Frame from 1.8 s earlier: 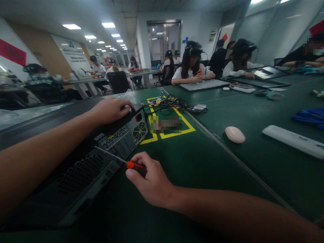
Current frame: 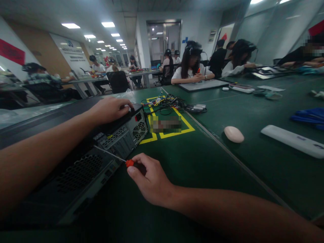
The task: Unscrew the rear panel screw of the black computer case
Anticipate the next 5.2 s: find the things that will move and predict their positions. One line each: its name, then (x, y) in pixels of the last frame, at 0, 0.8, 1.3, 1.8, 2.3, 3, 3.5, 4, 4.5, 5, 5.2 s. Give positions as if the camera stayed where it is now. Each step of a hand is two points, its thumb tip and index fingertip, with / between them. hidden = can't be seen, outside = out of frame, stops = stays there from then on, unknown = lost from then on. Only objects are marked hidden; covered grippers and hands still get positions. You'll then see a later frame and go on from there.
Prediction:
screwdriver with orange and black handle: (128, 162) (127, 163) (127, 163) (127, 162) (127, 163) (127, 163) (127, 163) (128, 163) (129, 162) (134, 159) (135, 157)
left hand: (128, 108)/(130, 109) (128, 108)/(130, 109) (128, 108)/(131, 109) (128, 108)/(131, 109) (128, 108)/(131, 109) (128, 108)/(131, 109) (128, 108)/(131, 109) (128, 108)/(132, 109) (138, 109)/(138, 106) (143, 113)/(146, 106) (142, 112)/(146, 106)
right hand: (128, 168)/(129, 168) (128, 171)/(132, 167) (127, 170)/(131, 166) (127, 170)/(131, 168) (128, 168)/(127, 169) (127, 172)/(131, 167) (126, 172)/(131, 167) (127, 168)/(128, 168) (132, 170)/(134, 167) (137, 164)/(135, 163) (135, 164)/(136, 163)

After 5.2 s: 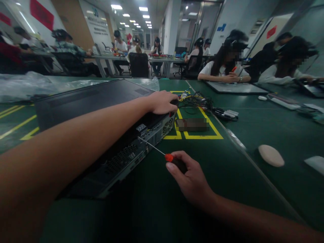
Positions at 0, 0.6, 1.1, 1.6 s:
screwdriver with orange and black handle: (167, 156) (163, 154) (160, 155) (157, 155)
left hand: (176, 110)/(178, 102) (174, 108)/(176, 105) (165, 104)/(164, 103) (164, 104)/(163, 103)
right hand: (167, 163)/(167, 162) (166, 162)/(166, 158) (161, 166)/(160, 160) (157, 169)/(160, 169)

